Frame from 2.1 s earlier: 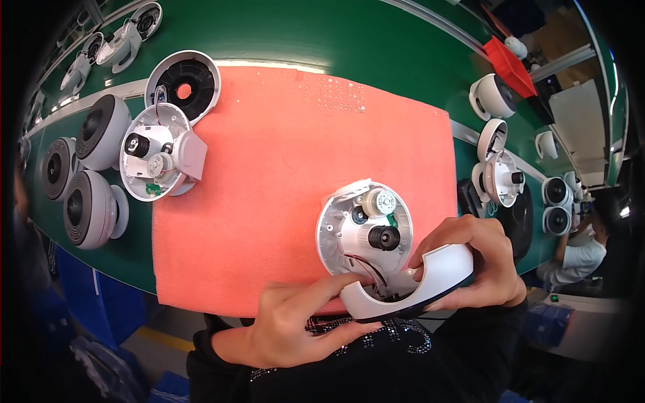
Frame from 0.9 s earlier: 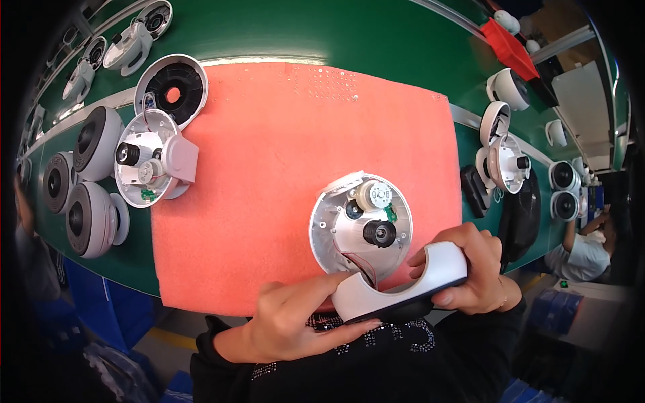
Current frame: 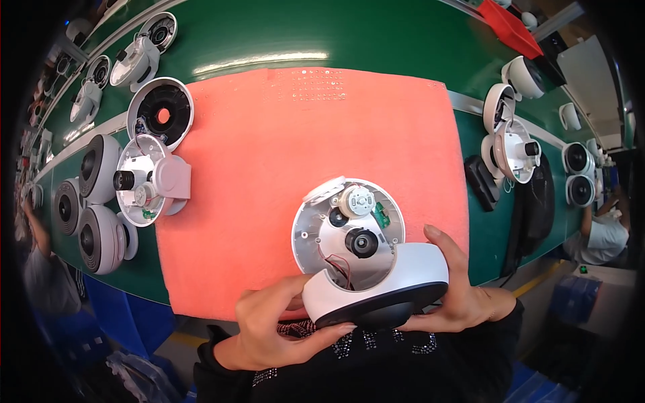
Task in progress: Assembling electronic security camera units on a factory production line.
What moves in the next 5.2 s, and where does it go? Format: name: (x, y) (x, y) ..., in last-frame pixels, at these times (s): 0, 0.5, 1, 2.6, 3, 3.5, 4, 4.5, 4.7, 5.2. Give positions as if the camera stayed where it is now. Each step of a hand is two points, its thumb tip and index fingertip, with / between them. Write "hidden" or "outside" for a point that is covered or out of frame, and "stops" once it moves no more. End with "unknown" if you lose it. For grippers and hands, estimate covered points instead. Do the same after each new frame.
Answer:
white camera body with lens and stand: (348, 230) (348, 230) (348, 230) (340, 222) (368, 161) outside (379, 20) (444, 23) stops
white camera cover with black face: (377, 289) (377, 295) (365, 247) (356, 236) (391, 226) outside outside (448, 6) stops
white camera body with lens and stand: (134, 63) (134, 63) (134, 63) (134, 63) (134, 63) (134, 63) (134, 63) (244, 3) (256, 1) (297, 42)
white camera cover with black face: (158, 32) (158, 32) (158, 32) (158, 32) (158, 32) (158, 32) (158, 32) outside (358, 11) (406, 130)
left hand: (347, 326)/(321, 278) (348, 337)/(324, 298) (334, 288)/(291, 281) (311, 266)/(278, 246) (350, 256)/(325, 138) outside (273, 18)/(263, 39) (209, 19)/(218, 28) (200, 11)/(209, 22) (244, 8)/(266, 13)
right hand: (393, 327)/(419, 235) (392, 330)/(415, 245) (394, 222)/(402, 216) (368, 258)/(356, 189) (367, 235)/(392, 141) (307, 71)/outside (396, 21)/(385, 29) (340, 70)/(348, 28) (375, 92)/(350, 64) (435, 166)/(452, 175)

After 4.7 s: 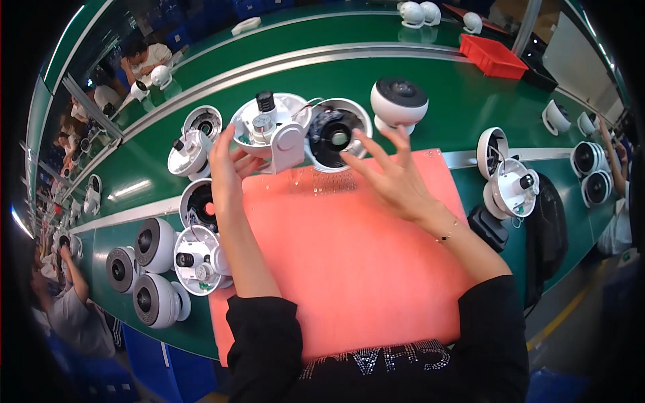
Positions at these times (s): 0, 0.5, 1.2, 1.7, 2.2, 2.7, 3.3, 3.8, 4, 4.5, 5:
white camera body with lens and stand: (270, 126) (306, 155) (339, 234) (339, 234) (339, 234) (339, 234) (339, 234) (339, 234) (339, 234) (354, 291) (365, 287)
white camera cover with black face: (338, 135) (396, 209) (382, 308) (384, 300) (386, 296) (386, 304) (382, 316) (386, 323) (389, 322) (404, 296) (397, 320)
left hand: (229, 125)/(236, 130) (263, 125)/(280, 124) (351, 334)/(345, 292) (347, 327)/(345, 286) (354, 321)/(343, 281) (355, 325)/(343, 291) (349, 330)/(345, 334) (348, 333)/(347, 335) (332, 312)/(313, 276) (330, 304)/(350, 255) (351, 350)/(335, 304)
right hand: (377, 175)/(351, 159) (430, 229)/(439, 234) (407, 316)/(418, 286) (403, 308)/(405, 265) (408, 315)/(406, 259) (400, 318)/(397, 277) (431, 313)/(404, 298) (410, 324)/(408, 320) (412, 315)/(409, 307) (431, 281)/(410, 241) (423, 323)/(401, 274)

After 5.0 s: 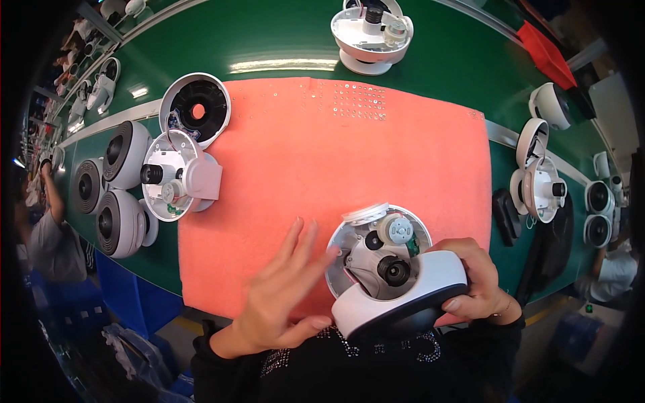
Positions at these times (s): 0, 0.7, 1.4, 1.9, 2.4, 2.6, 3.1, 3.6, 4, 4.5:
white camera body with lens and stand: (378, 250) (378, 250) (375, 243) (376, 252) (374, 251) (381, 215) (360, 11) (356, 18) (348, 19) (351, 21)
white camera cover with black face: (403, 299) (386, 274) (381, 270) (378, 267) (374, 264) (383, 262) (307, 42) (319, 39) (322, 50) (327, 58)
left hand: (345, 327)/(335, 262) (353, 313)/(317, 269) (343, 294)/(303, 269) (349, 288)/(303, 268) (355, 278)/(342, 240) (364, 288)/(356, 203) (239, 19)/(291, 9) (275, 13)/outside (262, 23)/(311, 0) (288, 29)/(302, 4)
right hand: (435, 313)/(428, 248) (419, 272)/(421, 236) (414, 237)/(436, 235) (401, 306)/(399, 259) (400, 257)/(392, 214) (397, 264)/(407, 198) (344, 106)/outside (346, 65)/outside (349, 67)/outside (372, 63)/(408, 2)

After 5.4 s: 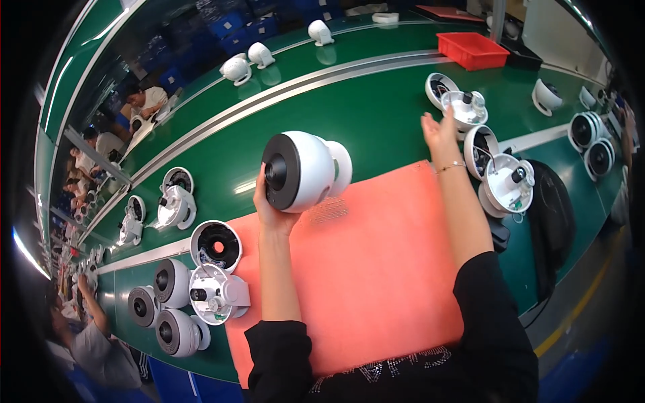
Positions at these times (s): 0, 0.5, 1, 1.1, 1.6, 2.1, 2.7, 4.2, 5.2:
white camera body with lens and stand: (314, 169) (287, 225) (262, 237) stops
white camera cover with black face: (284, 171) (267, 218) (245, 224) stops
white camera body with lens and stand: (465, 111) (426, 117) (400, 230) (379, 224) (375, 230) (358, 323) (352, 298) (369, 305) (335, 158)
white camera cover with black face: (440, 89) (378, 102) (381, 298) (381, 298) (374, 296) (384, 365) (367, 324) (373, 317) (303, 182)
left hand: (258, 168)/(286, 152) (240, 218)/(257, 206) (266, 272)/(274, 261) (297, 282)/(295, 265) (360, 245)/(345, 219) (332, 306)/(357, 280) (350, 356)/(317, 335) (351, 336)/(320, 321) (258, 172)/(290, 148)
right hand: (446, 105)/(439, 116) (433, 134)/(426, 133) (433, 222)/(428, 201) (421, 245)/(421, 204) (376, 336)/(352, 325) (419, 362)/(410, 331) (398, 335)/(398, 299) (389, 321)/(390, 283) (326, 225)/(362, 130)

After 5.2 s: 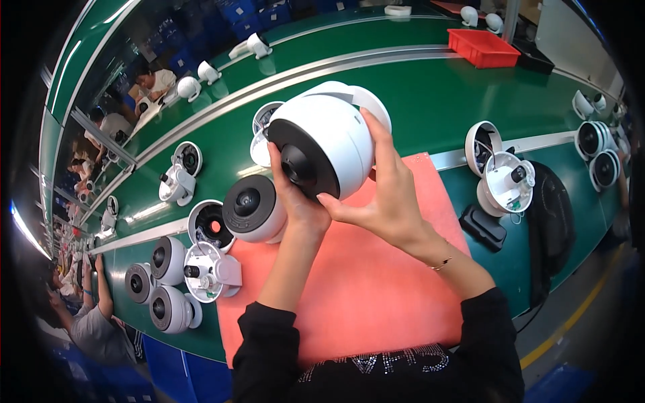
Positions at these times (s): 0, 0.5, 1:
white camera body with lens and stand: (338, 136) (375, 110) (404, 105)
white camera cover with black face: (305, 156) (378, 90) (405, 88)
white camera body with lens and stand: (262, 148) (262, 148) (308, 116)
left hand: (262, 147)/(295, 128) (305, 138)/(311, 153) (298, 131)/(299, 132)
right hand: (325, 202)/(366, 112) (396, 96)/(391, 104) (397, 151)/(400, 122)

